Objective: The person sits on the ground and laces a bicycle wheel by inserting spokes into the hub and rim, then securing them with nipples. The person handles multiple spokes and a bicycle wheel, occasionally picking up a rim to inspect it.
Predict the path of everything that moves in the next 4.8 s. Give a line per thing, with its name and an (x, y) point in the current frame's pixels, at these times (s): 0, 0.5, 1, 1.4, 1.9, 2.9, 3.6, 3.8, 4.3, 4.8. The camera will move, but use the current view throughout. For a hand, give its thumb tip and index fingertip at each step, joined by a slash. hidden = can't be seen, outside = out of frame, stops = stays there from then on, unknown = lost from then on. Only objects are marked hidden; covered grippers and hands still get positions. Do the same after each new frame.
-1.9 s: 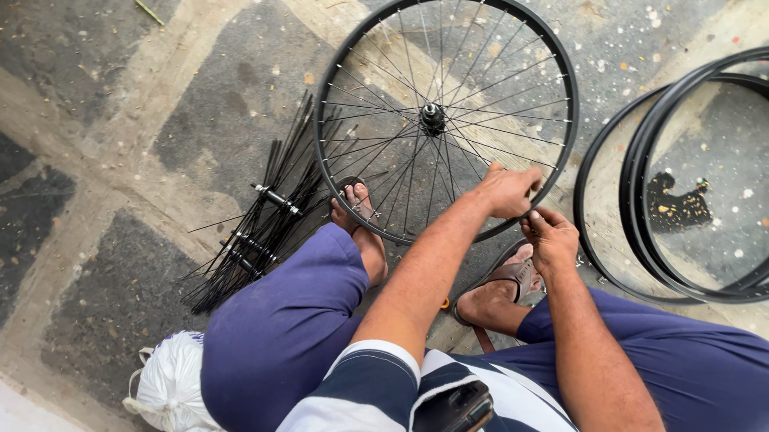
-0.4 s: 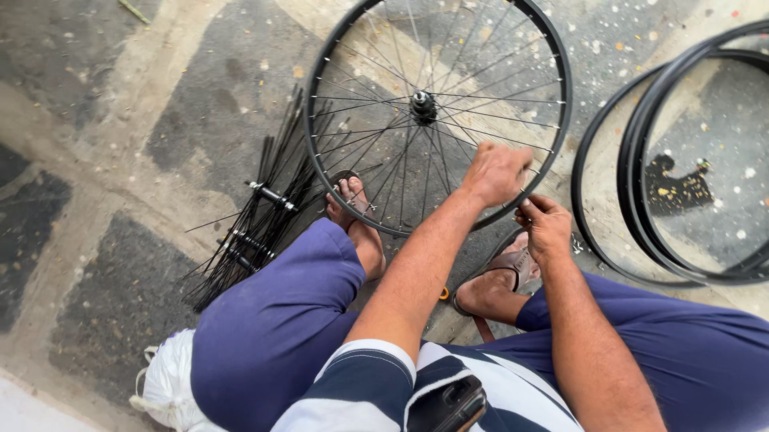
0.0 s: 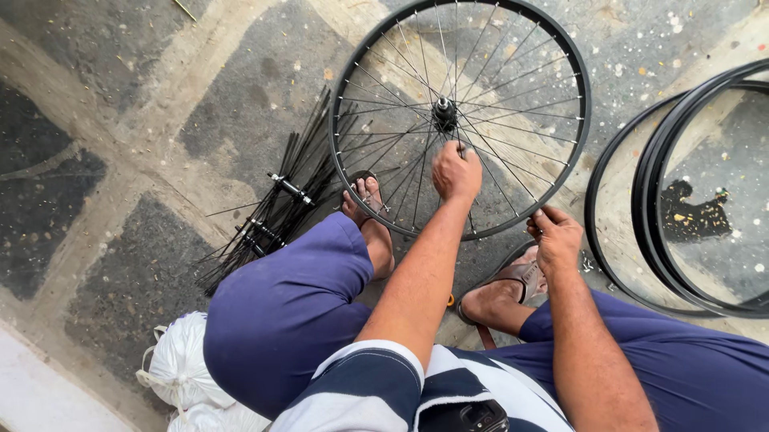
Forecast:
black spoked bicycle wheel: (457, 116) (452, 118) (454, 117) (458, 119) (457, 120) (439, 123) stops
left hand: (470, 153)/(460, 149) (468, 148)/(462, 149) (467, 145)/(465, 141) (453, 173)/(450, 163) (483, 205)/(465, 188) (518, 192)/(505, 191) (513, 189)/(508, 184) (512, 203)/(517, 192) (517, 201)/(526, 186) (519, 203)/(528, 186)
right hand: (537, 212)/(537, 207) (535, 212)/(535, 207) (536, 210)/(535, 206) (532, 212)/(532, 207) (531, 210)/(530, 207) (517, 216)/(520, 209) (519, 213)/(523, 209) (521, 210)/(525, 206) (519, 213)/(524, 204) (530, 215)/(533, 205)

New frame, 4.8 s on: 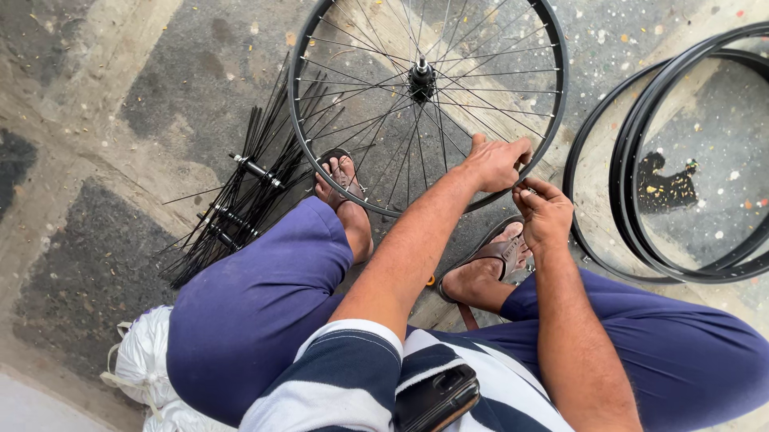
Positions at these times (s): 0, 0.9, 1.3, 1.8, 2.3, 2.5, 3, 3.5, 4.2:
left hand: (514, 180)/(524, 162) (514, 168)/(528, 159) (519, 174)/(523, 163) (496, 141)/(494, 124) (468, 168)/(456, 162) (476, 188)/(468, 183) (503, 166)/(494, 157) (501, 169)/(492, 160) (512, 167)/(510, 149)
right hand: (524, 191)/(526, 181) (533, 187)/(529, 177) (528, 187)/(529, 177) (524, 188)/(521, 185) (513, 186)/(508, 181) (517, 185)/(513, 183) (510, 187)/(514, 183) (507, 190)/(510, 184) (512, 184)/(514, 179)

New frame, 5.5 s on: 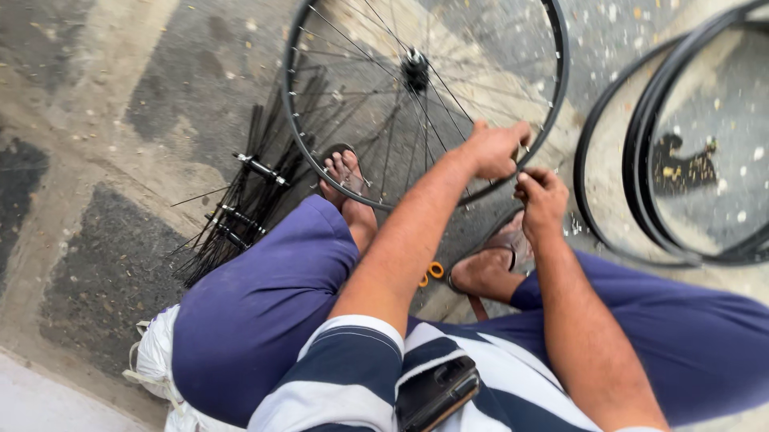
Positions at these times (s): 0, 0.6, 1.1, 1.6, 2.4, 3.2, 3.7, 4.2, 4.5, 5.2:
black spoked bicycle wheel: (423, 74) (431, 74) (427, 73) (431, 68) (430, 64) (425, 67) (420, 75) (361, 15) (135, 100) (98, 244)
left hand: (513, 169)/(522, 144) (508, 159)/(527, 145) (503, 158)/(518, 148) (504, 156)/(522, 146) (509, 154)/(523, 147) (504, 159)/(515, 151) (476, 171)/(475, 163) outside (176, 90)/(149, 75) (202, 231)/(177, 226)
right hand: (519, 177)/(521, 172) (469, 211)/(475, 207) (472, 212)/(475, 207) (473, 212)/(474, 214) (549, 169)/(557, 170) (537, 171)/(542, 165) (555, 146)/(552, 145) (510, 154)/(514, 148) (505, 160)/(504, 152) outside

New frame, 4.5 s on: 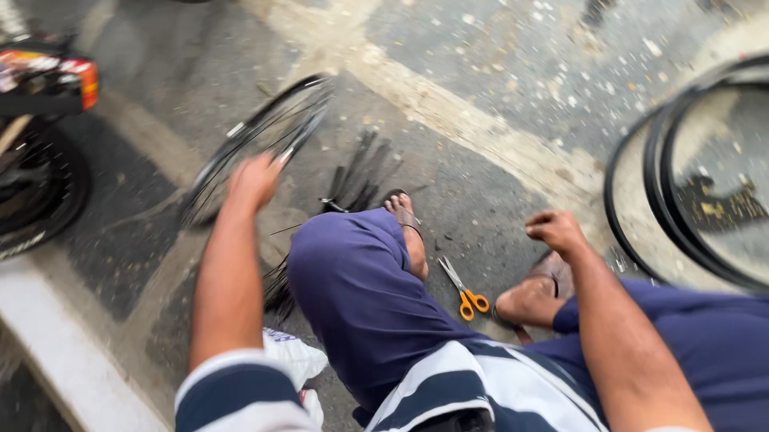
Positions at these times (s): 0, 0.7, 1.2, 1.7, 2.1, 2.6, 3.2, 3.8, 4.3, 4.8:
black spoked bicycle wheel: (258, 150) (216, 254) (157, 272) stops
bare black bicycle rim: (727, 178) (727, 178) (727, 178) outside outside outside (512, 71) (515, 99) (519, 88) (498, 110)
left hand: (281, 159)/(268, 154) (273, 268)/(258, 264) (217, 193)/(213, 188) (359, 166)/(347, 146) (365, 179)/(357, 155) (443, 134)/(435, 111) (513, 210)/(510, 172) (545, 146)/(532, 125) (551, 103)/(535, 77) (551, 96)/(536, 75)
right hand: (529, 231)/(529, 225) outside (595, 304)/(593, 296) (621, 281)/(633, 274) (648, 234)/(650, 228) outside (498, 69)/(501, 76) (491, 241)/(482, 225) (492, 223)/(487, 224) (447, 254)/(447, 235)

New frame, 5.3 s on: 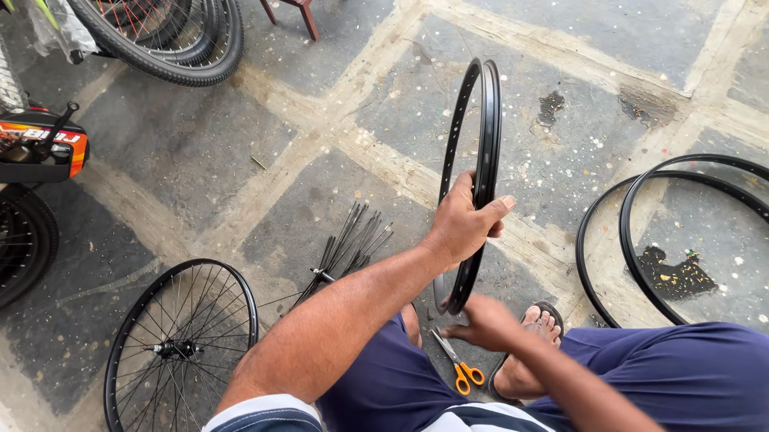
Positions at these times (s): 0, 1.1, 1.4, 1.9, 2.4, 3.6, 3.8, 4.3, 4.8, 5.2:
bare black bicycle rim: (469, 187) (463, 187) (476, 188) (444, 202) (432, 204) (444, 201) (494, 220) (472, 221) (476, 210) (476, 210)
hub with loose black spokes: (327, 275) (327, 275) (327, 275) (327, 275) (327, 275) (327, 275) (327, 275) (327, 275) (327, 275) (334, 304)
left hand: (512, 198)/(496, 185) (504, 197)/(486, 179) (499, 201)/(488, 181) (464, 168)/(460, 155) (467, 192)/(452, 176) (471, 206)/(462, 213) (556, 265)/(539, 261) (462, 319)/(462, 321) (349, 240)/(343, 213) (360, 312)/(330, 272)
right hand: (442, 326)/(443, 306) (430, 321)/(430, 307) (442, 297)/(448, 293) (436, 321)/(442, 308) (453, 326)/(449, 297) (532, 259)/(532, 238) (641, 204)/(644, 202) (617, 278)/(619, 276) (606, 271)/(613, 268) (557, 260)/(567, 246)

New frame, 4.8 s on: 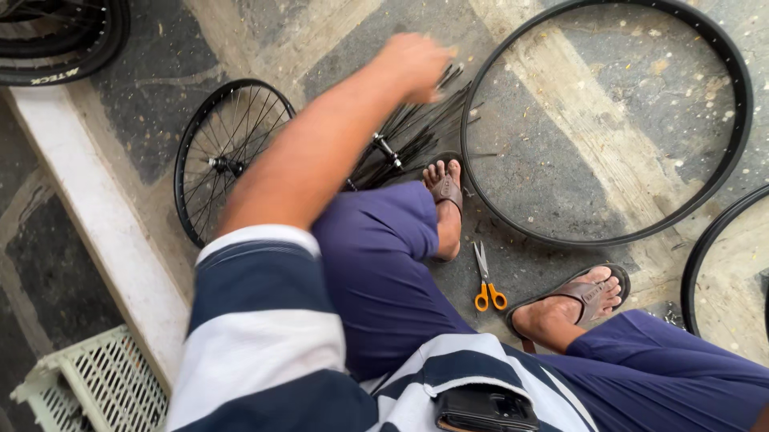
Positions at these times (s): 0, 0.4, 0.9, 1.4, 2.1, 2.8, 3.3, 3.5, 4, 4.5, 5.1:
hub with loose black spokes: (387, 150) (389, 167) (392, 171) (395, 170) (351, 121) (696, 45) outside outside (655, 200) (675, 256) (634, 121)
left hand: (434, 99)/(441, 58) (413, 182)/(398, 125) (403, 184)/(395, 138) (402, 179)/(393, 150) (368, 114)/(341, 75) outside outside outside outside/(768, 26) outside/(737, 98) outside
right hand: (735, 271)/(747, 270) (691, 240)/(719, 230) (678, 240)/(709, 223) (678, 240)/(709, 208) (678, 223)/(715, 190) (647, 229)/(666, 192) (627, 200)/(664, 189) (647, 182)/(679, 172) outside outside (551, 209)/(543, 207)

